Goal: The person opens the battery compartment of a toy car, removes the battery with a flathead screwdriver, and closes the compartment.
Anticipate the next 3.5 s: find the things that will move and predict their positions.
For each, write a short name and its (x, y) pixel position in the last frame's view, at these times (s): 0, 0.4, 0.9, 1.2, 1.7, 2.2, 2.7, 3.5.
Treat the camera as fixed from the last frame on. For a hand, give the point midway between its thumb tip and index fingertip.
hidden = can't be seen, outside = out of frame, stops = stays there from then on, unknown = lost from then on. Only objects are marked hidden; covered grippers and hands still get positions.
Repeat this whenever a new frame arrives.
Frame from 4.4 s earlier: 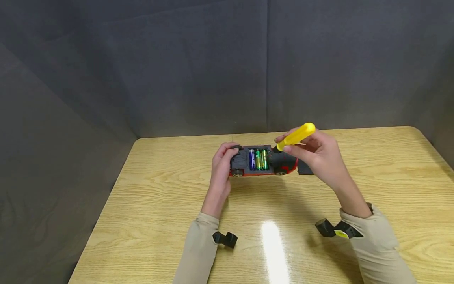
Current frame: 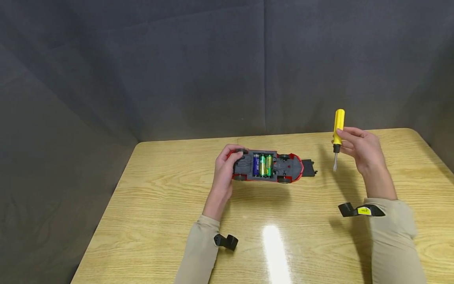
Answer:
yellow flathead screwdriver: (338, 138) (339, 145) (341, 151) (341, 154) (342, 156) (342, 160) (341, 164) (343, 165)
right hand: (332, 130) (332, 136) (333, 142) (336, 144) (337, 147) (336, 153) (335, 157) (329, 127)

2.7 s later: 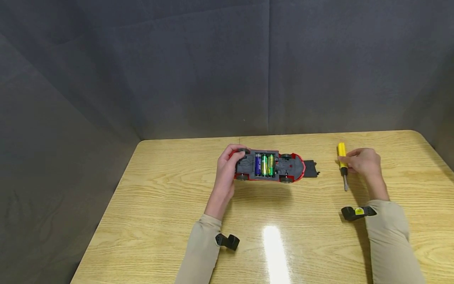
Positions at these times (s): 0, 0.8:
right hand: (337, 158) (332, 128)

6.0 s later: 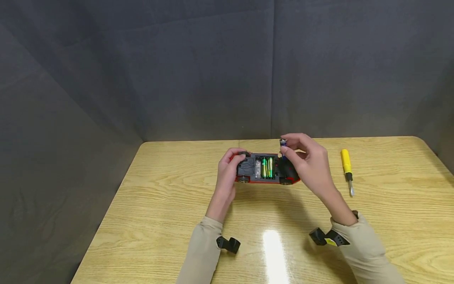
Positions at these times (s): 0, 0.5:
blue AA battery: (283, 146) (299, 142)
right hand: (279, 144) (295, 137)

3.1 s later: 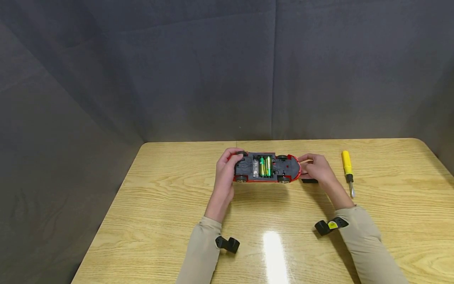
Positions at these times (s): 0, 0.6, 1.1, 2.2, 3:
black battery compartment cover: (310, 180) (317, 180) (318, 179) hidden (321, 177)
right hand: (294, 162) (299, 162) (299, 164) (300, 166) (304, 155)

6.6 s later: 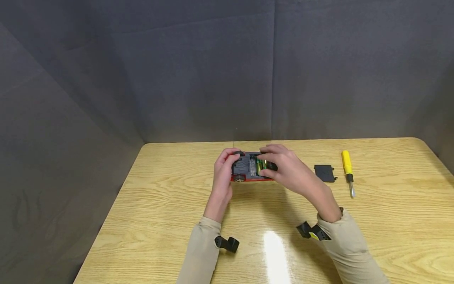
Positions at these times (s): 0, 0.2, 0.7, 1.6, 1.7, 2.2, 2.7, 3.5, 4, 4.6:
green and gold AA battery: (259, 166) (258, 166) (256, 166) (253, 166) (253, 166) (252, 167) (257, 164) (258, 161) (260, 159) (266, 151)
right hand: (258, 164) (258, 164) (255, 166) (250, 163) (250, 163) (250, 166) (252, 159) (257, 154) (258, 152) (263, 145)

